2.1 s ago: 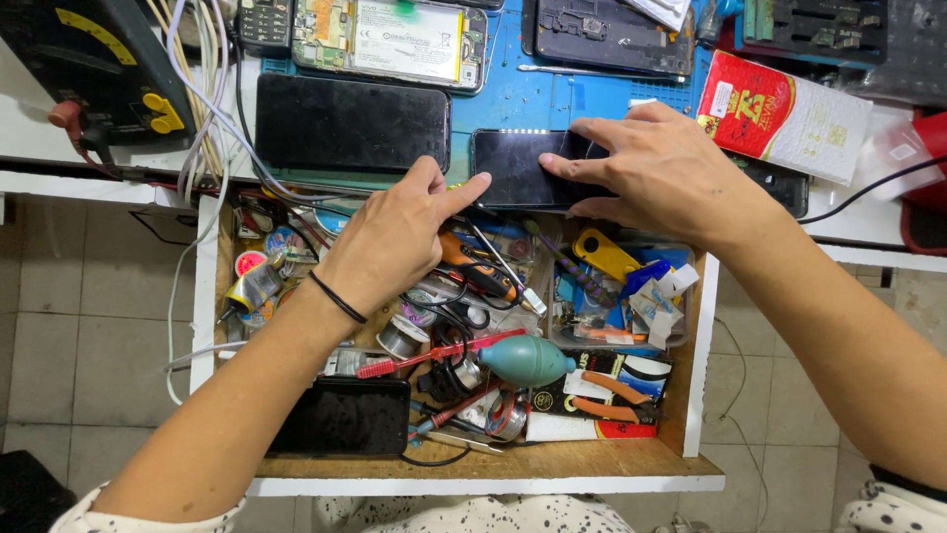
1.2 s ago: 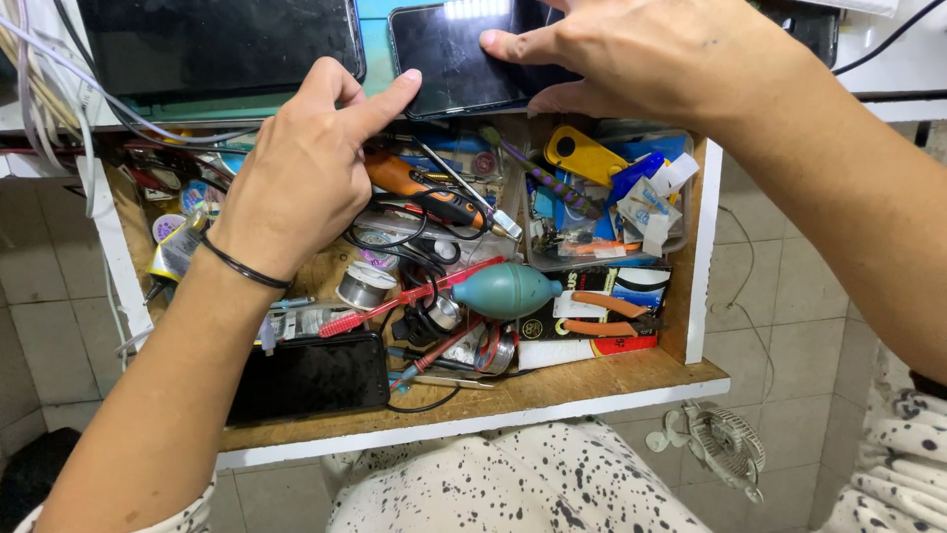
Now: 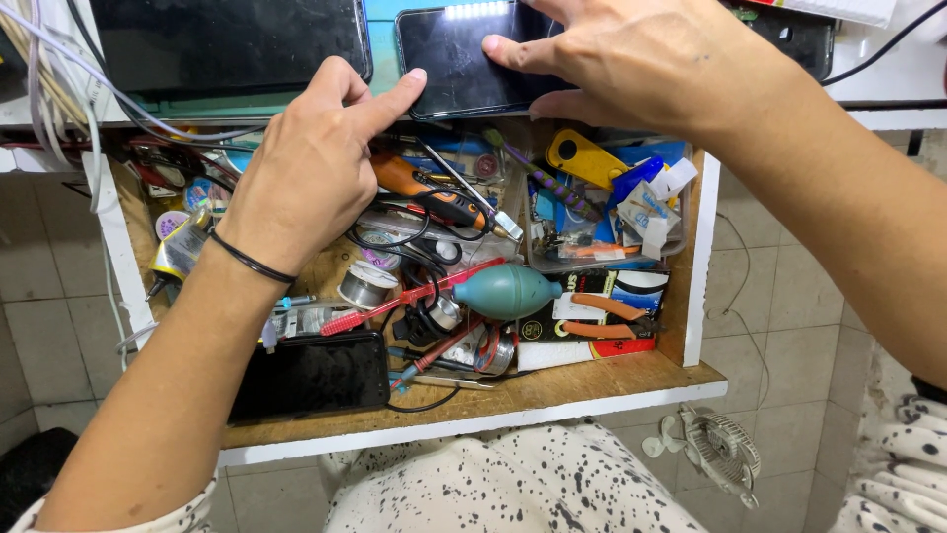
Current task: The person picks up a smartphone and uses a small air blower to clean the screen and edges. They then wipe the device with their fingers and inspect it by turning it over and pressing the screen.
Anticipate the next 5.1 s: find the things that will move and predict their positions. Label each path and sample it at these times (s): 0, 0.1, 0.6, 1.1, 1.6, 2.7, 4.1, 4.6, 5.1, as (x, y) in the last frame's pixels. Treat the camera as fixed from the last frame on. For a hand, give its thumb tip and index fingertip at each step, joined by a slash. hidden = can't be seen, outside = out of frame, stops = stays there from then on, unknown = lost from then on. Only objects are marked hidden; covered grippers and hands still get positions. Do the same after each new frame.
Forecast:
blue-edged smartphone with black screen: (500, 58) (500, 58) (500, 58) (500, 58) (500, 58) (550, 42) (545, 184) (529, 203) (522, 191)
left hand: (339, 147)/(417, 77) (342, 150)/(417, 77) (341, 149)/(415, 75) (360, 138)/(416, 76) (454, 0)/outside outside (499, 133)/(548, 104) (493, 163)/(524, 168) (509, 164)/(533, 159)
right hand: (543, 108)/(494, 39) (542, 108)/(494, 38) (528, 123)/(488, 41) (537, 128)/(494, 50) (521, 164)/(503, 41) (473, 94)/(536, 19) (486, 213)/(462, 204) (495, 225)/(473, 207) (487, 224)/(470, 203)

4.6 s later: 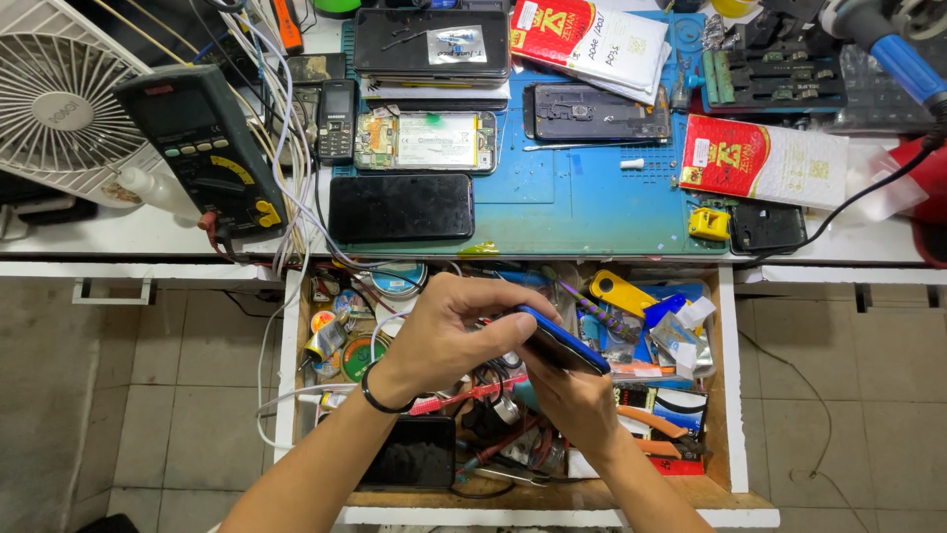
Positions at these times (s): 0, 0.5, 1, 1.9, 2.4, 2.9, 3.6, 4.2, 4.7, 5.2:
blue-edged smartphone with black screen: (559, 343) (555, 335) (547, 330) (529, 322) (543, 334) (550, 350) (542, 347) (525, 333) (551, 290) (541, 285)
left hand: (530, 319)/(550, 323) (540, 319)/(556, 317) (538, 309)/(548, 303) (543, 311)/(536, 300) (510, 314)/(552, 294) (518, 332)/(552, 328) (528, 330)/(549, 323) (518, 282)/(531, 283) (504, 218)/(544, 198) (520, 237)/(538, 190)
right hand: (536, 358)/(519, 344) (529, 357)/(517, 340) (530, 361)/(511, 340) (527, 361)/(508, 347) (519, 372)/(500, 353) (522, 376)/(502, 359) (524, 375)/(501, 355) (520, 381)/(492, 350) (554, 353)/(539, 277) (545, 344)/(536, 268)

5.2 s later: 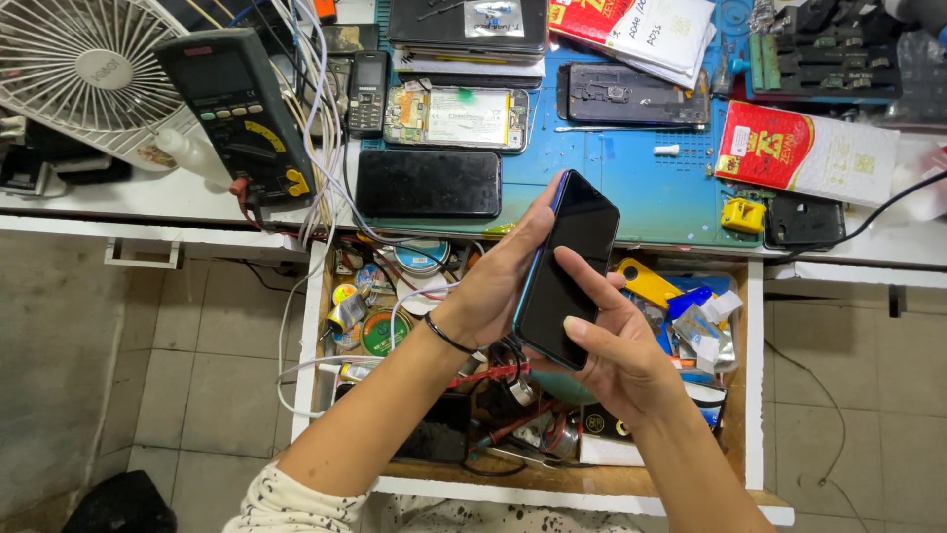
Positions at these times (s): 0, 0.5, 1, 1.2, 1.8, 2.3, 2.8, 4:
blue-edged smartphone with black screen: (567, 269) (562, 275) (560, 302) (555, 332) (566, 344) (557, 340) (547, 329) (549, 334)
left hand: (551, 218)/(570, 172) (548, 222)/(551, 170) (532, 237)/(584, 224) (538, 287)/(575, 283) (549, 325)/(574, 322) (543, 320)/(565, 319) (569, 336)/(559, 314) (557, 317)/(568, 286)
right hand: (570, 328)/(563, 251) (576, 334)/(572, 255) (541, 358)/(527, 318) (537, 375)/(514, 347) (542, 373)/(511, 350) (541, 373)/(508, 348) (552, 365)/(529, 349) (538, 379)/(510, 354)

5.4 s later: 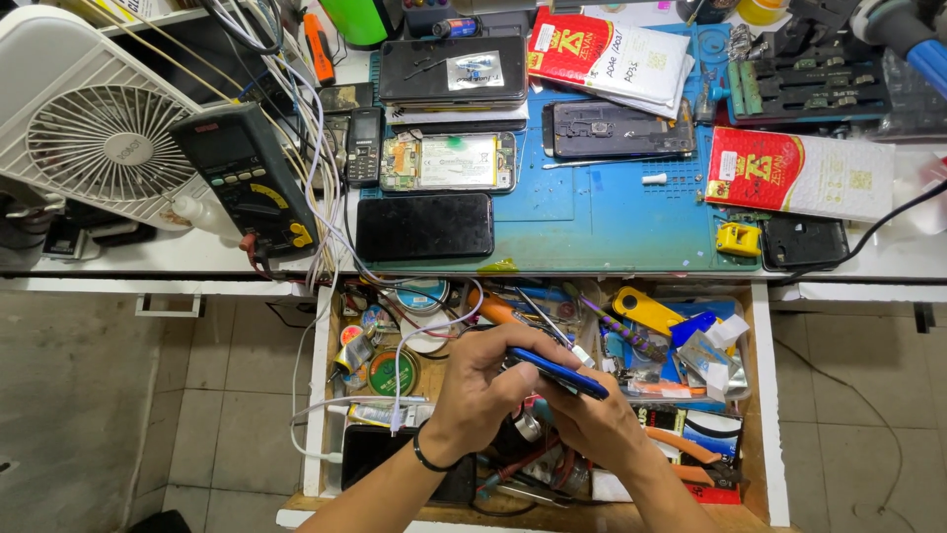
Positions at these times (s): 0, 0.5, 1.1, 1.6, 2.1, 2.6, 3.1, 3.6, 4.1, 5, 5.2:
blue-edged smartphone with black screen: (555, 376) (539, 348) (554, 342) (545, 346) (545, 368) (542, 368) (559, 384) (541, 372) (540, 371) (527, 372) (542, 367)
left hand: (537, 369)/(569, 362) (525, 311)/(545, 311) (542, 301)/(560, 287) (554, 298)/(563, 295) (520, 335)/(557, 290) (519, 330)/(551, 300) (527, 347)/(557, 288) (521, 318)/(546, 298) (534, 347)/(549, 338) (537, 336)/(557, 310) (521, 338)/(555, 280)
right hand: (551, 395)/(531, 380) (533, 395)/(524, 346) (541, 372)/(531, 337) (538, 381)/(525, 339) (549, 403)/(538, 354) (545, 403)/(532, 359) (572, 410)/(565, 356) (551, 402)/(532, 360) (557, 407)/(506, 380) (547, 401)/(504, 374) (551, 397)/(522, 365)

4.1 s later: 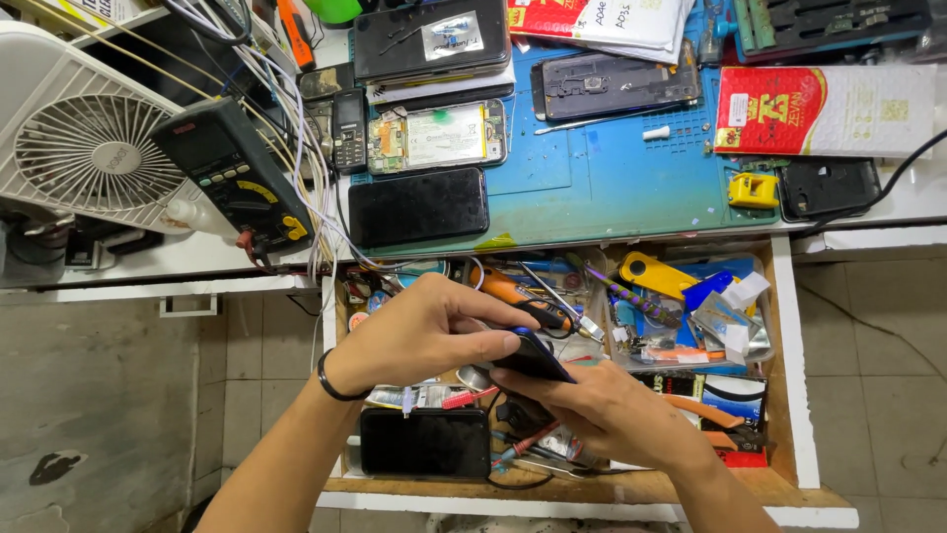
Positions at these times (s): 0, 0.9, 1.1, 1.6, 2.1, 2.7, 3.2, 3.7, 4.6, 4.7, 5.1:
blue-edged smartphone with black screen: (530, 366) (516, 368) (529, 363) (545, 355) (545, 359) (541, 354) (583, 315) (638, 277) (645, 276) (645, 277) (611, 308)
left hand: (516, 345)/(536, 332) (516, 334)/(542, 301) (490, 344)/(535, 271) (503, 363)/(531, 306) (511, 348)/(534, 297) (510, 324)/(532, 256) (417, 297)/(457, 183) (428, 317)/(409, 253) (476, 326)/(485, 323) (481, 332)/(484, 306) (453, 328)/(468, 308)
right hand: (555, 398)/(497, 376) (545, 392)/(496, 369) (548, 389)/(512, 359) (550, 382)/(522, 365) (547, 381)/(521, 366) (537, 395)/(525, 348) (558, 374)/(586, 287) (629, 312)/(677, 229) (626, 296)/(691, 225) (618, 302)/(694, 221) (566, 362)/(645, 271)

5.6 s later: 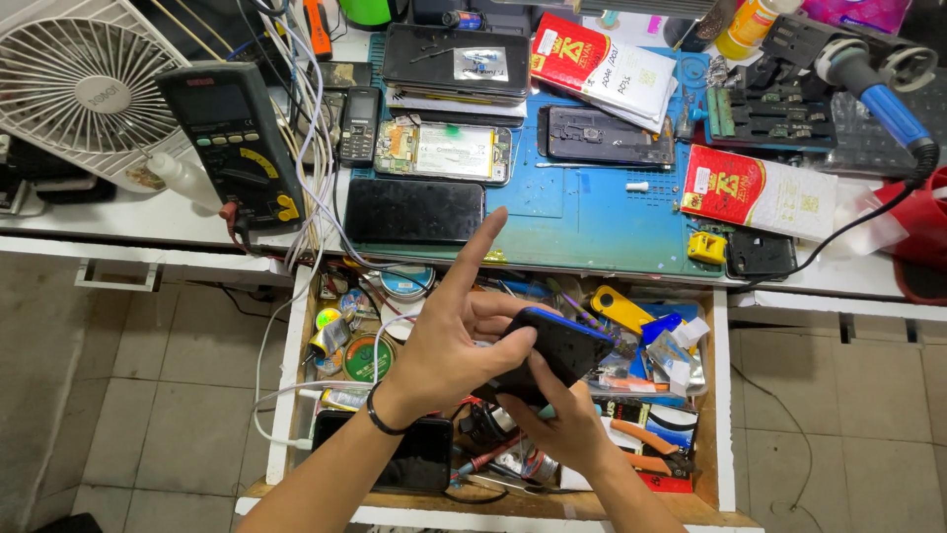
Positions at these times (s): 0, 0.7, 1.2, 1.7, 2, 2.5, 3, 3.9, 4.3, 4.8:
blue-edged smartphone with black screen: (545, 357) (546, 367) (557, 369) (561, 376) (552, 360) (551, 319) (562, 310) (571, 320) (558, 343) (559, 345)
left hand: (532, 330)/(503, 213) (524, 345)/(491, 227) (538, 366)/(520, 254) (540, 389)/(514, 253) (524, 367)/(489, 229) (477, 266)/(504, 181) (467, 256)/(502, 189) (492, 327)/(500, 204) (527, 322)/(478, 210) (533, 326)/(548, 308)
right hand: (508, 402)/(527, 354) (509, 406)/(548, 372) (523, 393)/(544, 359) (530, 393)/(541, 367) (515, 393)/(547, 351) (523, 365)/(597, 273) (559, 343)/(592, 258) (572, 381)/(600, 267) (533, 391)/(592, 295) (531, 394)/(568, 336)

